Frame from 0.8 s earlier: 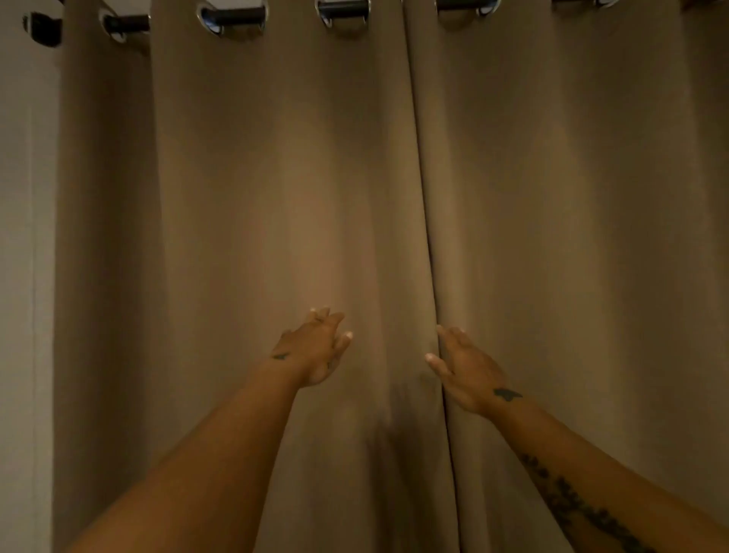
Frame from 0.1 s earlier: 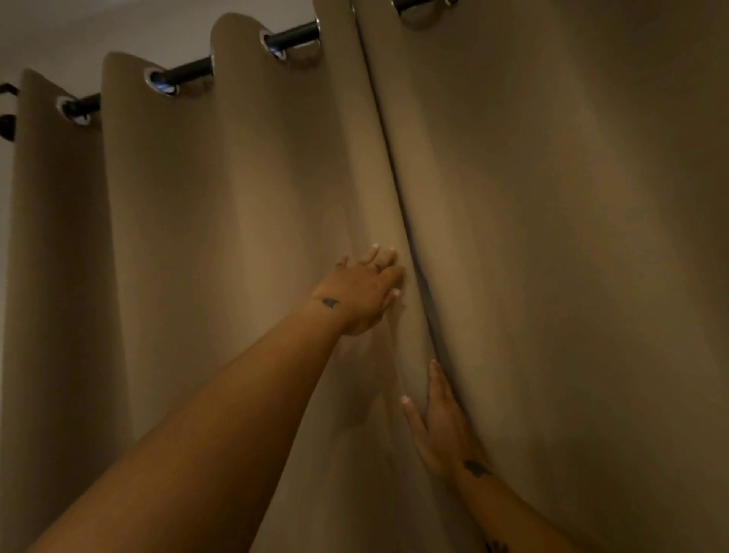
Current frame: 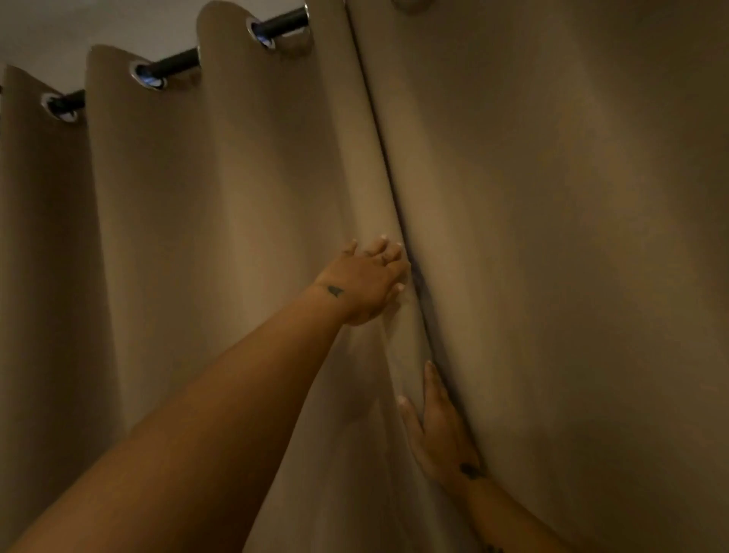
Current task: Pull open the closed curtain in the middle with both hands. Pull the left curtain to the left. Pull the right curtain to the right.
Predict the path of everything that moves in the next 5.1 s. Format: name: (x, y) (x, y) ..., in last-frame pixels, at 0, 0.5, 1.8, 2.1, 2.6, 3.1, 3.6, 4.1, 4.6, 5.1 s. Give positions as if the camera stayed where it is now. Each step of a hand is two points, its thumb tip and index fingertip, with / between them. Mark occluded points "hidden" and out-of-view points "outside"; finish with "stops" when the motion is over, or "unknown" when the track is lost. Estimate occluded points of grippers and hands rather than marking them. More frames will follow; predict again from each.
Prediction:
brown grommet curtain panel: (222, 279) (242, 303) (98, 378) (45, 401) (35, 414) (59, 426) (59, 426) hidden hidden hidden
brown grommet curtain panel: (581, 274) (581, 274) (581, 274) (581, 274) (581, 274) (581, 274) (581, 274) (539, 330) (557, 314) (611, 298)
left hand: (401, 279)/(408, 256) (365, 312)/(363, 290) (114, 370)/(123, 340) (47, 387)/(55, 358) (49, 389)/(53, 360) (159, 392)/(160, 362) (286, 381)/(286, 350) (437, 420)/(420, 388) (491, 430)/(475, 386) (563, 419)/(530, 373)
right hand: (398, 394)/(429, 355) (362, 399)/(365, 376) (102, 457)/(110, 433) (34, 475)/(42, 454) (35, 477)/(42, 457) (218, 417)/(236, 391) (371, 333)/(373, 298) (422, 308)/(418, 272) (438, 301)/(432, 260) (484, 294)/(481, 247)

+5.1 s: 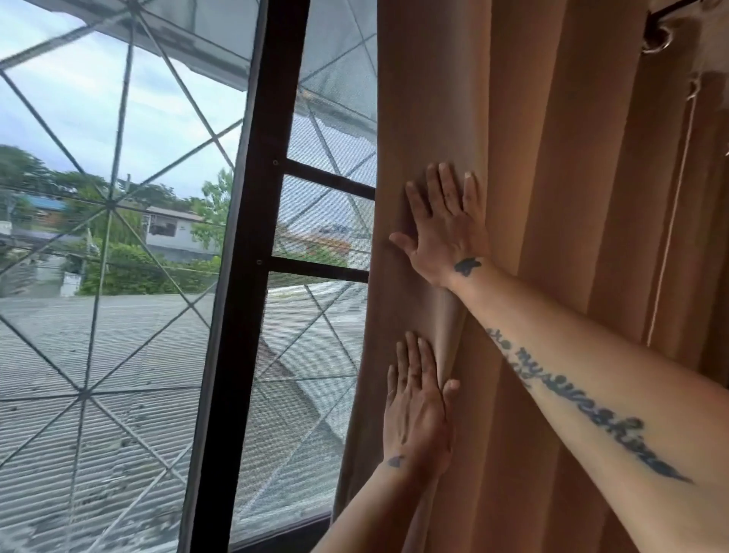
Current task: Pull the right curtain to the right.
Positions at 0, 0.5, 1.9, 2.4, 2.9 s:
brown grommet curtain panel: (518, 279) (568, 300) (595, 310) (602, 318) (610, 332)
left hand: (453, 384)/(412, 329) (536, 380)/(486, 334) (578, 350)/(581, 378) (590, 343)/(587, 360) (612, 359)/(579, 346)
right hand: (390, 230)/(411, 176) (468, 254)/(488, 206) (565, 282)/(579, 255) (573, 286)/(586, 259) (571, 298)/(585, 269)

